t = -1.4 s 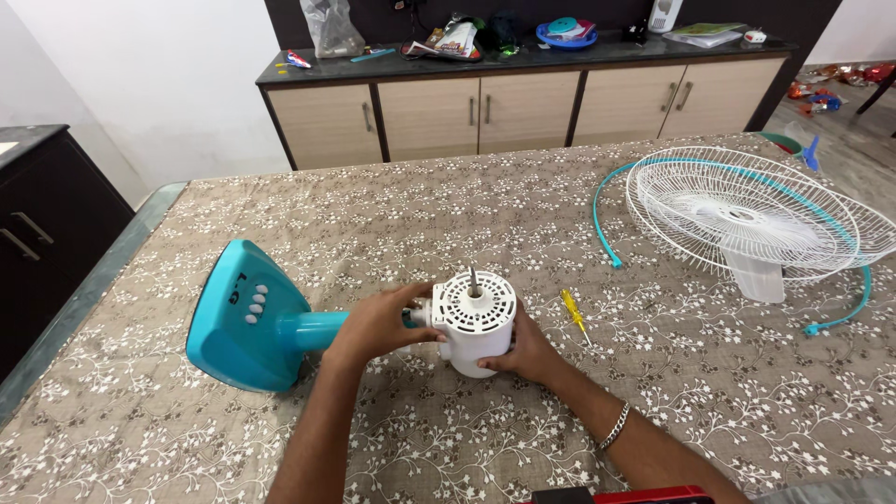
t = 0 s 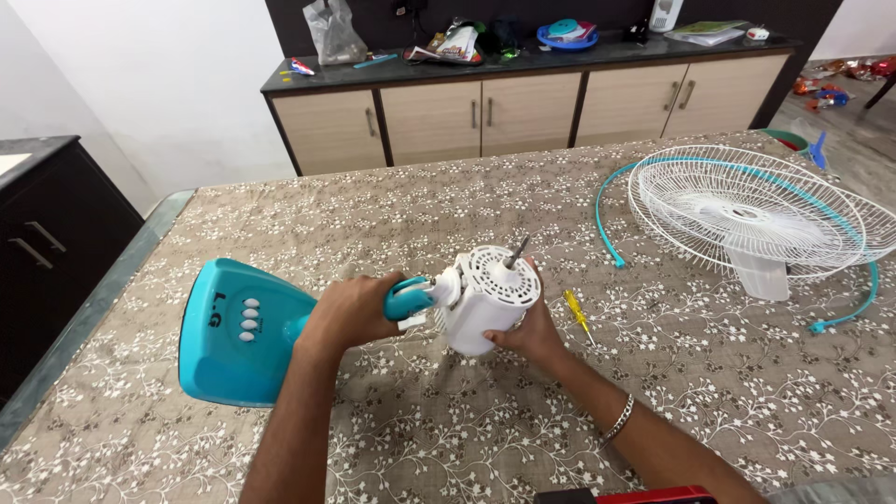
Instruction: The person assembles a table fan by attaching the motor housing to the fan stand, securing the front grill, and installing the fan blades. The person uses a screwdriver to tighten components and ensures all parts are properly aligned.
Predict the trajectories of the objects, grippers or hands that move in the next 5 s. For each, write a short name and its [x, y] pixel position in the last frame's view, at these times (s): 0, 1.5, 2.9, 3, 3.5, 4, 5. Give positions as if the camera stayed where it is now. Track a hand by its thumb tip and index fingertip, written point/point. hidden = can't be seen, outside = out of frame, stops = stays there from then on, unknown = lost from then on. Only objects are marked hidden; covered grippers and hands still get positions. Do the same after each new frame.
teal fan stand with white motor: [367, 311] [372, 335] [379, 339] [379, 339] [394, 341] [393, 329] [411, 281]
left hand: [406, 324]/[406, 286] [502, 332]/[475, 261] [518, 333]/[488, 256] [518, 338]/[489, 262] [420, 373]/[417, 294] [406, 344]/[422, 310] [428, 303]/[442, 265]
right hand: [484, 338]/[527, 262] [492, 355]/[511, 277] [514, 362]/[524, 280] [514, 363]/[524, 282] [509, 364]/[524, 280] [511, 350]/[534, 277] [515, 329]/[550, 270]

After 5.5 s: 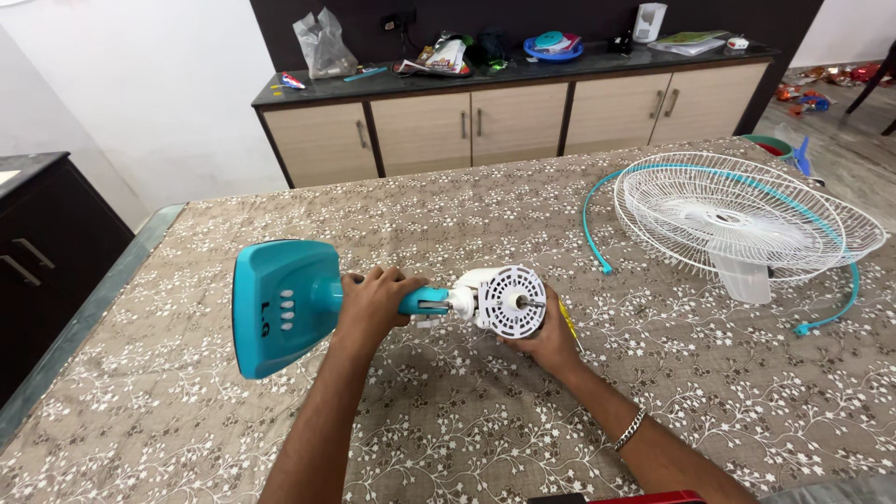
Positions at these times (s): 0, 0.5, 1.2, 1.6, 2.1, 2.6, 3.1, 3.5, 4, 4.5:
teal fan stand with white motor: [392, 300] [367, 338] [360, 319] [365, 320] [361, 319] [362, 320] [361, 332] [359, 334] [365, 337] [363, 329]
left hand: [405, 324]/[424, 281] [386, 362]/[406, 316] [438, 345]/[431, 261] [420, 345]/[409, 285] [416, 345]/[403, 294] [407, 331]/[399, 280] [481, 369]/[469, 268] [474, 369]/[471, 273] [502, 373]/[497, 279] [495, 348]/[477, 277]
right hand: [499, 339]/[531, 282] [491, 358]/[520, 289] [484, 341]/[515, 284] [483, 348]/[514, 288] [483, 346]/[515, 287] [484, 347]/[516, 289] [482, 356]/[520, 293] [479, 361]/[519, 295] [483, 362]/[524, 293] [600, 265]/[622, 239]

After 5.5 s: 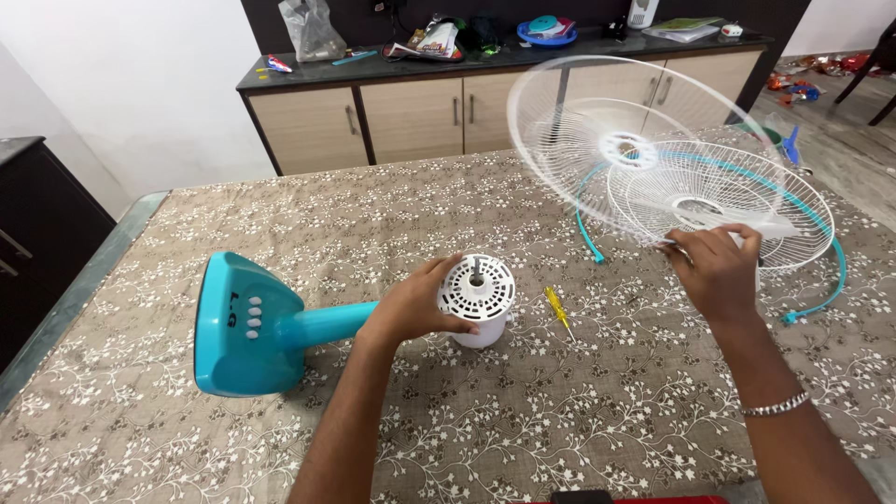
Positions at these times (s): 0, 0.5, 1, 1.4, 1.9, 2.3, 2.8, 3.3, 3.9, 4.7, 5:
white wire rear grill with perforated hub: [630, 150] [442, 270] [472, 276] [468, 283] [466, 285] [473, 288] [475, 295] stops
left hand: [472, 340]/[457, 254] [406, 323]/[406, 283] [397, 284]/[409, 265] [399, 282]/[412, 272] [389, 283]/[407, 272] [320, 301]/[340, 289] [335, 327]/[318, 297] [385, 297]/[349, 258] [475, 306]/[468, 284] [476, 277]/[467, 279] [484, 301]/[471, 280]
right hand: [661, 250]/[674, 240] [581, 357]/[596, 351] [602, 364]/[607, 356] [607, 395]/[568, 329] [465, 271]/[456, 247] [467, 260]/[462, 254] [471, 268]/[463, 262] [472, 269]/[464, 265] [508, 274]/[507, 237] [572, 220]/[566, 185] [567, 218]/[562, 185]

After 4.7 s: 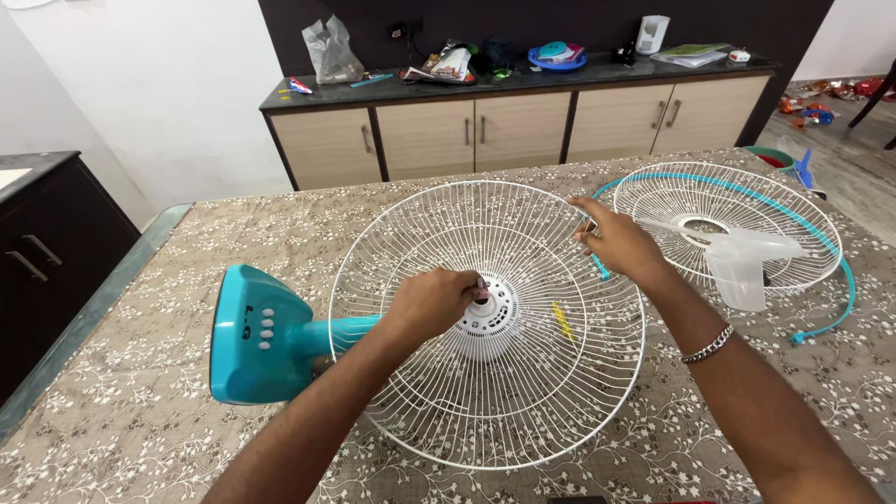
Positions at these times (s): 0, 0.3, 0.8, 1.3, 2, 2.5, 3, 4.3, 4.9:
translucent fan blade: [738, 249] [738, 249] [738, 246] [701, 239] [691, 234] stops
white plastic lock nut: hidden hidden hidden hidden hidden [709, 256] [708, 256] [482, 279] [484, 305]
left hand: [483, 290]/[474, 292] [490, 313]/[478, 292] [489, 316]/[481, 295] [488, 314]/[481, 291] [489, 315]/[480, 294] [485, 314]/[477, 293] [485, 317]/[479, 294] [488, 327]/[475, 293] [481, 333]/[472, 278]
right hand: [577, 237]/[572, 203] [572, 235]/[568, 203] [661, 214]/[680, 211] [755, 231]/[740, 241] [705, 260]/[713, 266] [694, 269]/[707, 249] [688, 268]/[703, 250] [485, 303]/[469, 262] [485, 325]/[468, 283]

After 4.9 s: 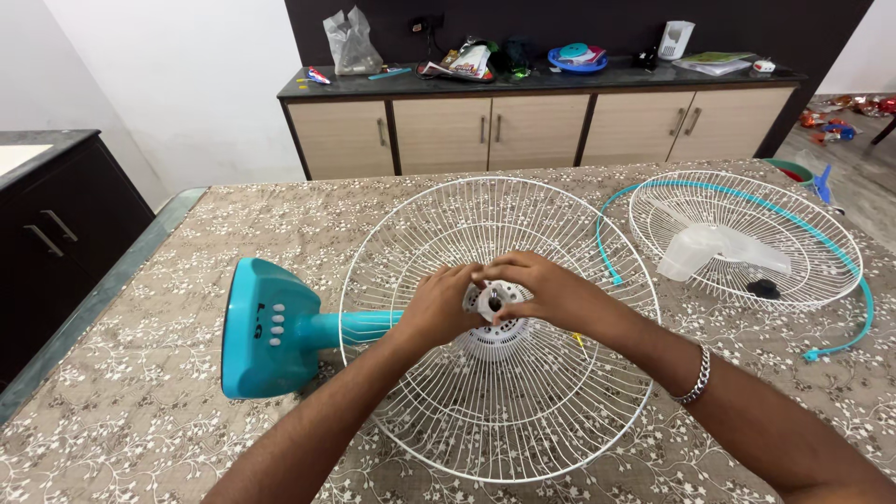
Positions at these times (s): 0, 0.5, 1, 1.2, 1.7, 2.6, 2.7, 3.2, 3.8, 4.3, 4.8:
white plastic lock nut: [496, 302] [492, 311] [495, 321] stops
left hand: [492, 330]/[484, 275] [506, 343]/[489, 289] [504, 351]/[492, 308] [505, 350]/[494, 306] [500, 348]/[491, 305] [488, 337]/[501, 270] [506, 347]/[508, 273] [478, 310]/[487, 258] [469, 301]/[477, 255] [508, 349]/[520, 267] [498, 349]/[507, 280]
right hand: [497, 323]/[482, 279] [496, 309]/[492, 298] [503, 321]/[495, 310] stops

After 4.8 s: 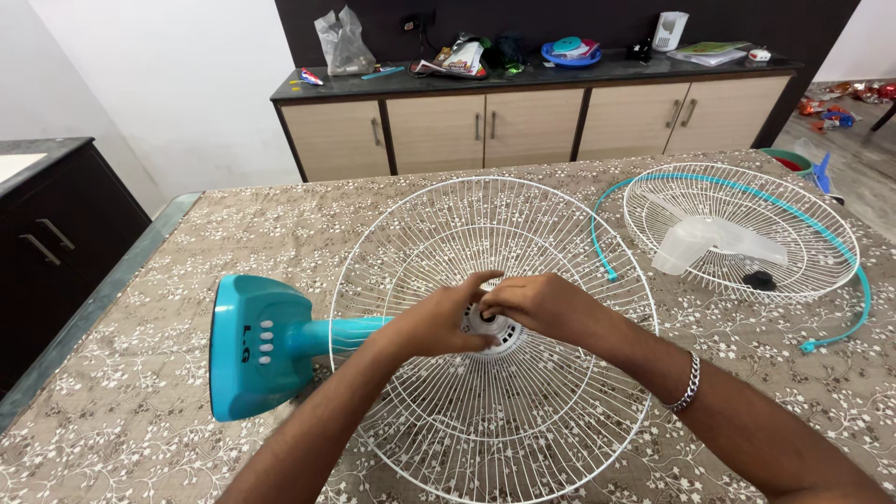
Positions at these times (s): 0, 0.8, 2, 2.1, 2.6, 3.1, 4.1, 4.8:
left hand: [490, 349]/[498, 279] [506, 348]/[508, 263] [481, 331]/[494, 264] [473, 321]/[487, 267] [494, 337]/[505, 273] [478, 333]/[499, 259] [490, 338]/[497, 248] [505, 333]/[487, 256]

